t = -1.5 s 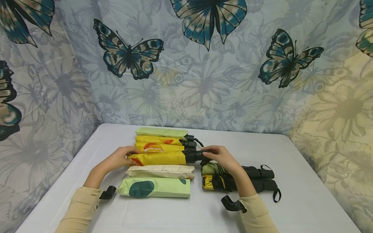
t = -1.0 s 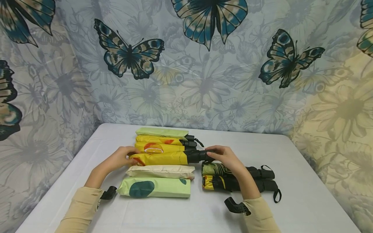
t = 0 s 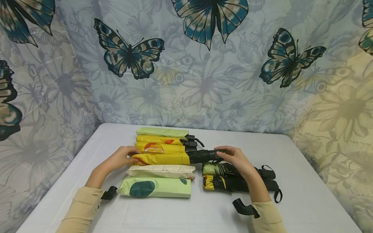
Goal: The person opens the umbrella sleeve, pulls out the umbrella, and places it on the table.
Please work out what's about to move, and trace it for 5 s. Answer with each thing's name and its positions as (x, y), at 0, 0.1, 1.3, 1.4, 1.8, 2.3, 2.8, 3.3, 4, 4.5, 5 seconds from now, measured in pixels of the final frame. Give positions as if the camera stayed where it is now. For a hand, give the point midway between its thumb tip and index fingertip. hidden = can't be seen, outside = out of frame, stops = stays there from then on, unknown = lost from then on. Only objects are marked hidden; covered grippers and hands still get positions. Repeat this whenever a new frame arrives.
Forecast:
black and green folded umbrella: (199, 157) (199, 157) (201, 157) (201, 157) (203, 156) (205, 156) (210, 154) (215, 152) (224, 150) (230, 151) (234, 154)
right hand: (221, 151) (222, 151) (225, 151) (226, 151) (231, 150) (237, 148) (244, 144) (247, 142) (261, 141) (268, 143) (272, 146)

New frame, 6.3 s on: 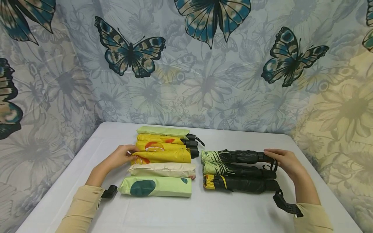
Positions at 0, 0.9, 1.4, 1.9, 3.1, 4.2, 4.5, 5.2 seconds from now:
left hand: (143, 156) (143, 157) (144, 156) (145, 150) (147, 146) (147, 147) stops
right hand: (270, 151) (268, 158) (268, 159) (268, 150) (226, 139) (201, 143) (200, 145) (198, 149)

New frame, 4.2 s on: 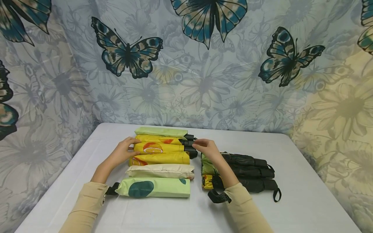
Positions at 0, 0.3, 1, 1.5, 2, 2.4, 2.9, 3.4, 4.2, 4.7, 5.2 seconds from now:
right hand: (199, 143) (198, 145) (197, 149) (196, 152) (195, 153) (195, 154) (195, 154) (194, 154) (199, 147) (205, 144) (214, 141)

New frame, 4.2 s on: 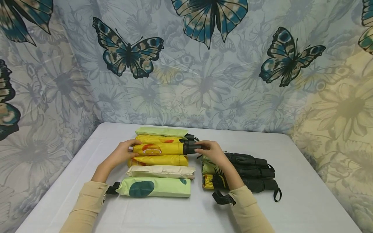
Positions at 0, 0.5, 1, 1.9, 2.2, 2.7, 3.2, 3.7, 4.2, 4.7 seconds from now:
black and green folded umbrella: (191, 148) (192, 147) (194, 146) (198, 145) (202, 145) (209, 144) (217, 142) (226, 141) (230, 143) (231, 144)
right hand: (200, 147) (206, 144) (215, 141) (225, 137) (232, 136) (240, 135) (250, 134) (260, 133) (265, 137) (265, 139)

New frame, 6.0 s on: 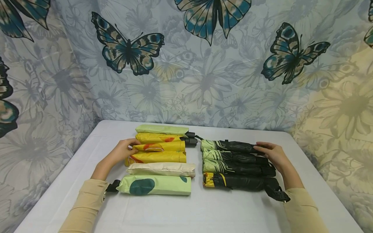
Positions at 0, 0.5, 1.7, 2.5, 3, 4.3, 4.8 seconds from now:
right hand: (261, 144) (260, 146) (252, 136) (224, 131) (215, 137) (199, 133) (196, 136)

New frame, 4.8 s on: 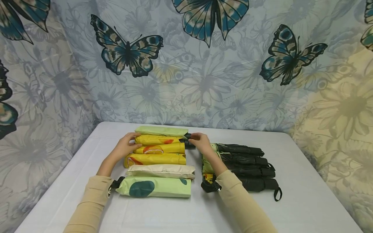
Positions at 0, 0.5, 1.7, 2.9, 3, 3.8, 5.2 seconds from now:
black and yellow folded umbrella: (187, 142) (187, 143) (188, 145) (185, 142) (185, 142) (189, 140) (196, 139)
right hand: (195, 137) (196, 141) (195, 146) (196, 141) (197, 140) (208, 136) (231, 130)

